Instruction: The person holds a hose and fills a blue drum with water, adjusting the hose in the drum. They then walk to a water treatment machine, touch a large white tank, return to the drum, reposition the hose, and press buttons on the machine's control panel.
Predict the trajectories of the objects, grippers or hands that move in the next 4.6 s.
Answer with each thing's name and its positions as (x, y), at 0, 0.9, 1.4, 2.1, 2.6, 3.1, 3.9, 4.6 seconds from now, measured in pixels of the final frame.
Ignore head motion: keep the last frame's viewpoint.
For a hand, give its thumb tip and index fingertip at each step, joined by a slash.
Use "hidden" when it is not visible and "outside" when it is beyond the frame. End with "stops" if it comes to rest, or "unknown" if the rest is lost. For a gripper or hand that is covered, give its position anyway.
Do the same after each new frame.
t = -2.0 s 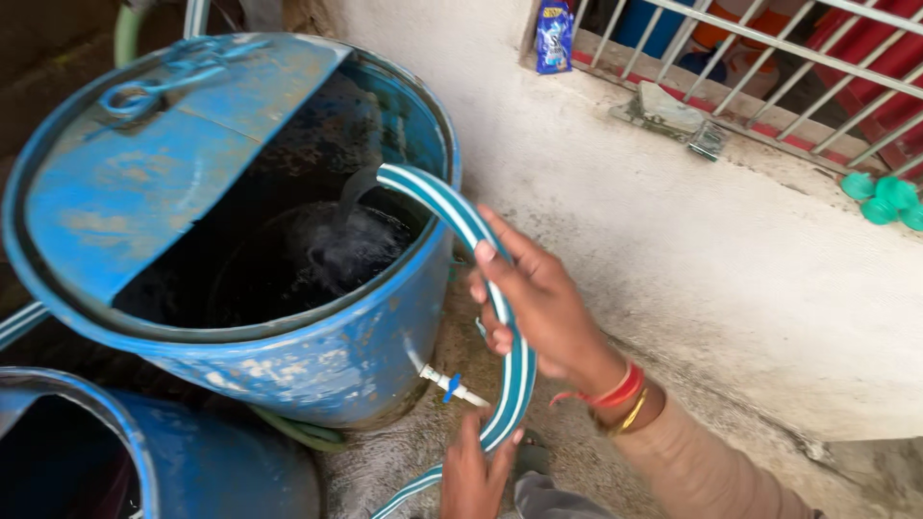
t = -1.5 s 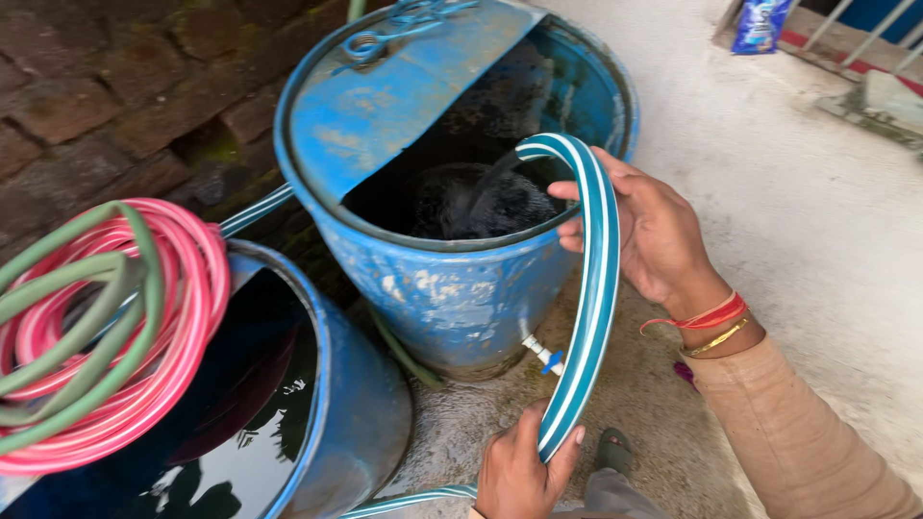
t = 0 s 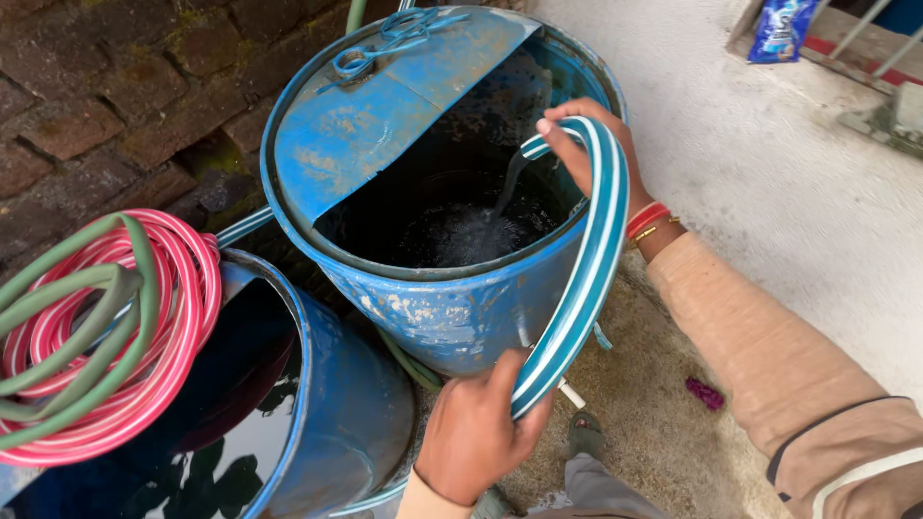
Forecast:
teal hose with white stripes: (609, 202) (632, 131) (627, 141) (638, 167) (637, 184) (647, 202) (659, 224) (658, 271)
left hand: (549, 394)/(530, 365) (555, 289)/(547, 268) (558, 305)/(553, 272) (568, 323)/(569, 293) (563, 345)/(563, 311) (572, 367)/(566, 334) (585, 384)/(574, 353) (580, 429)/(571, 391)
right hand: (541, 129)/(548, 120) (589, 72)/(581, 81) (583, 88)/(584, 85) (586, 108)/(581, 108) (586, 121)/(583, 118) (595, 137)/(589, 135) (607, 153)/(599, 151) (600, 190)/(594, 187)

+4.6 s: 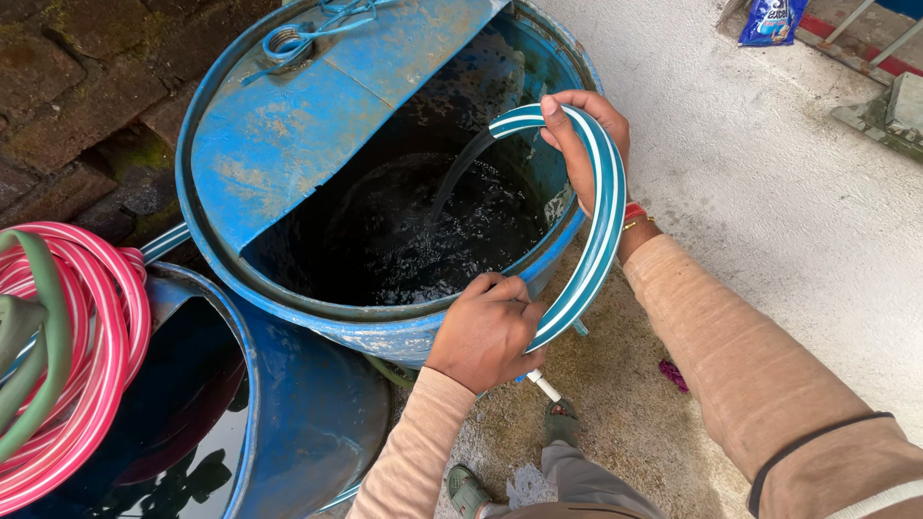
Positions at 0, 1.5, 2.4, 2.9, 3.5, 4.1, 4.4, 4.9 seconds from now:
teal hose with white stripes: (610, 187) (610, 235) (611, 230) (608, 238) (601, 274) (537, 242) (596, 233) (618, 233)
left hand: (535, 355)/(526, 318) (526, 401)/(518, 373) (552, 400)/(547, 369) (551, 415)/(542, 381) (553, 432)/(546, 402) (466, 402)/(456, 346) (541, 399)/(522, 373) (529, 418)/(528, 358)
right hand: (549, 103)/(545, 103) (559, 155)/(548, 151) (552, 165)/(543, 157) (550, 174)/(542, 164) (548, 195)/(545, 187) (546, 186)/(540, 183) (552, 180)/(559, 162) (584, 177)/(573, 158)

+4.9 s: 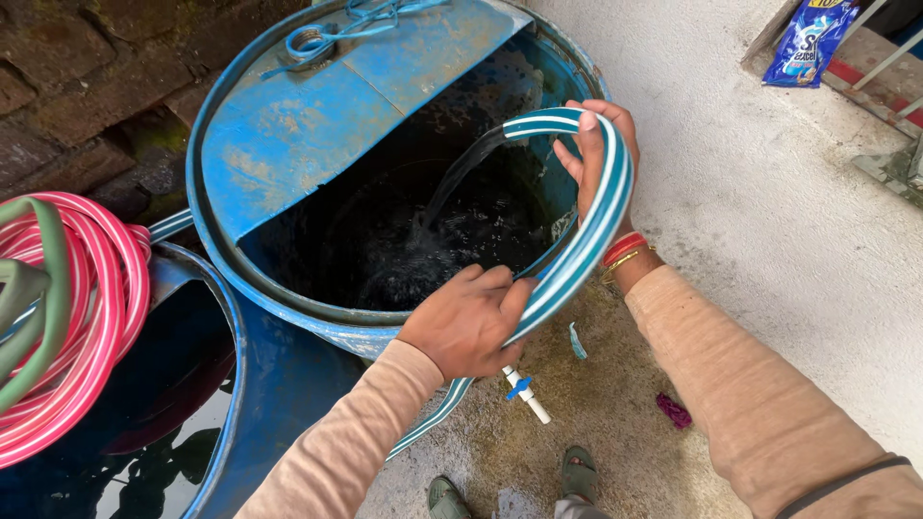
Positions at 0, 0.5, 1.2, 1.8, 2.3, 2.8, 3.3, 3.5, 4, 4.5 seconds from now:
teal hose with white stripes: (617, 173) (614, 178) (601, 216) (597, 223) (592, 295) (747, 494) outside outside outside outside
left hand: (517, 348)/(522, 291) (514, 350)/(545, 270) (512, 367)/(539, 351) (516, 373)/(533, 357) (538, 361)/(515, 333) (497, 305)/(485, 310) (392, 258)/(371, 245) (394, 259)/(373, 248) (387, 261)/(376, 255) (393, 269)/(384, 266)
right hand: (590, 117)/(582, 107) (584, 118)/(577, 106) (581, 135)/(561, 125) (578, 146)/(562, 134) (543, 246)/(553, 196) (669, 457)/(682, 349) outside/(837, 460) outside/(794, 409) (760, 510)/(722, 373) (760, 513)/(722, 385)

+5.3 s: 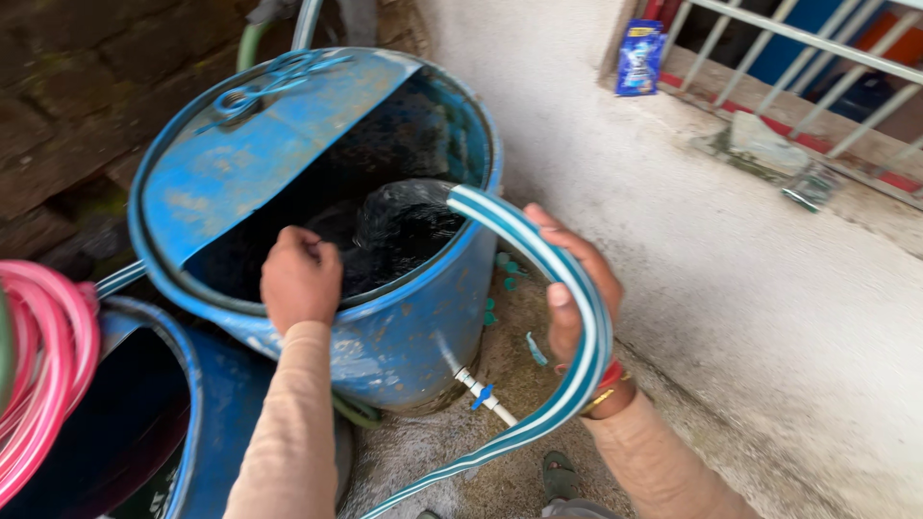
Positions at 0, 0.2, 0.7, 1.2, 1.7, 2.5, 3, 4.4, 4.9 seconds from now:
teal hose with white stripes: (588, 303) (586, 291) (586, 297) (608, 310) (626, 315) (649, 290) (627, 277) (618, 275) (638, 267)
right hand: (558, 284)/(544, 231) (559, 280)/(548, 229) (558, 282)/(546, 228) (574, 287)/(557, 231) (592, 287)/(574, 231) (625, 266)/(609, 212) (602, 262)/(591, 208) (599, 264)/(588, 213) (624, 257)/(616, 205)

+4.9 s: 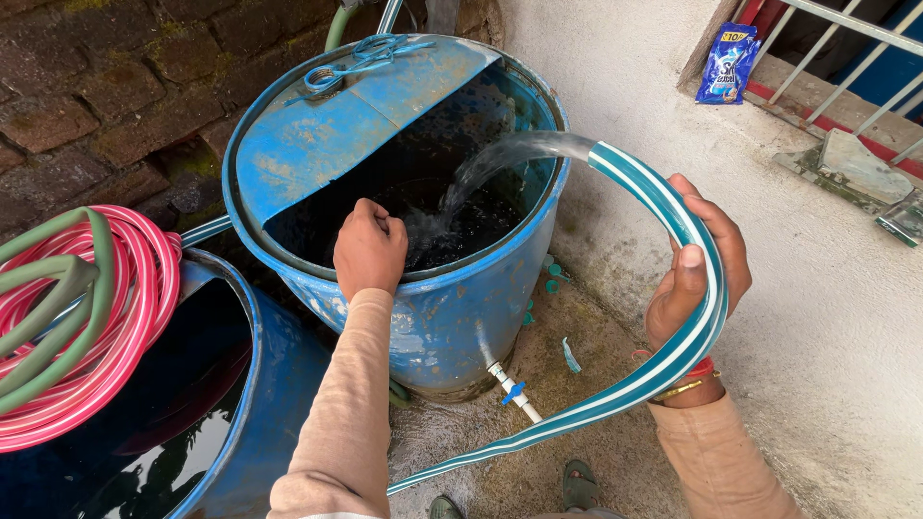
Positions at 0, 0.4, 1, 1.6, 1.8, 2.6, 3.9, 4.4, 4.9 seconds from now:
teal hose with white stripes: (707, 259) (706, 258) (694, 260) (673, 267) (658, 277) (629, 294) (497, 317) (493, 279) (531, 271)
left hand: (390, 220)/(383, 221) (390, 221)/(382, 221) (384, 223)/(376, 223) (385, 221)/(377, 222) (385, 221)/(378, 220) (386, 217)/(379, 218) (469, 347)/(516, 374) (518, 369)/(503, 332) (549, 362)/(557, 335)
right hand: (694, 247)/(690, 197) (695, 247)/(695, 197) (681, 251)/(684, 201) (662, 260)/(659, 208) (641, 264)/(636, 214) (611, 278)/(598, 224) (521, 270)/(486, 220) (508, 326)/(485, 245) (530, 287)/(517, 226)

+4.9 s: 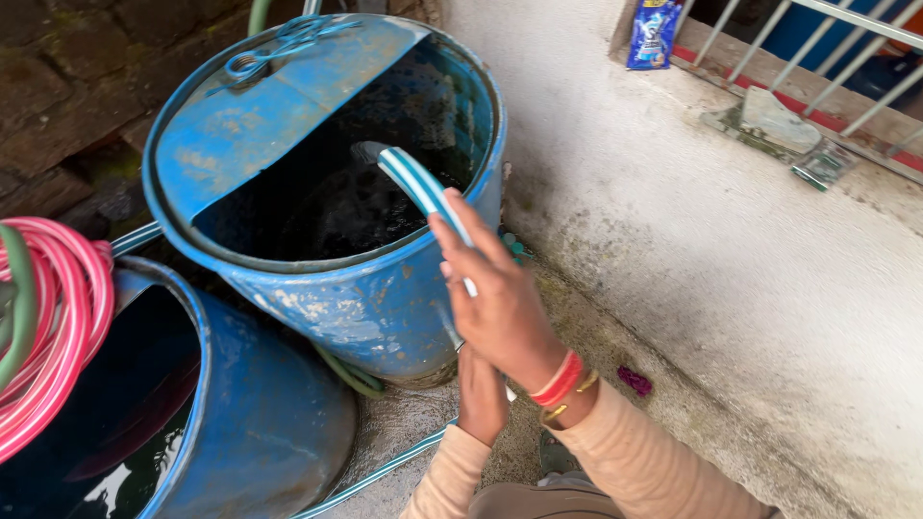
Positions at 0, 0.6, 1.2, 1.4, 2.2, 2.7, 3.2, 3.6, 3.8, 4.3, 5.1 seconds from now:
teal hose with white stripes: (461, 252) (506, 241) (499, 216) (504, 213) (551, 202) (557, 201) (539, 223) (530, 239) (523, 243) (515, 251) (515, 246)
left hand: (492, 341)/(500, 313) (335, 208)/(317, 192) (313, 198)/(281, 182) (317, 199)/(287, 185) (321, 209)/(298, 199) (322, 208)/(301, 200) (325, 206)/(305, 201) (323, 202)/(309, 199) (320, 197)/(311, 198) (327, 207)/(296, 174) (323, 221)/(302, 194)
right hand: (453, 268)/(431, 208) (496, 250)/(468, 193) (479, 227)/(466, 174) (485, 220)/(471, 166) (532, 222)/(530, 166) (536, 223)/(533, 167) (524, 239)/(509, 187) (507, 255)/(487, 206) (499, 260)/(476, 212) (491, 267)/(465, 217) (494, 256)/(471, 207)

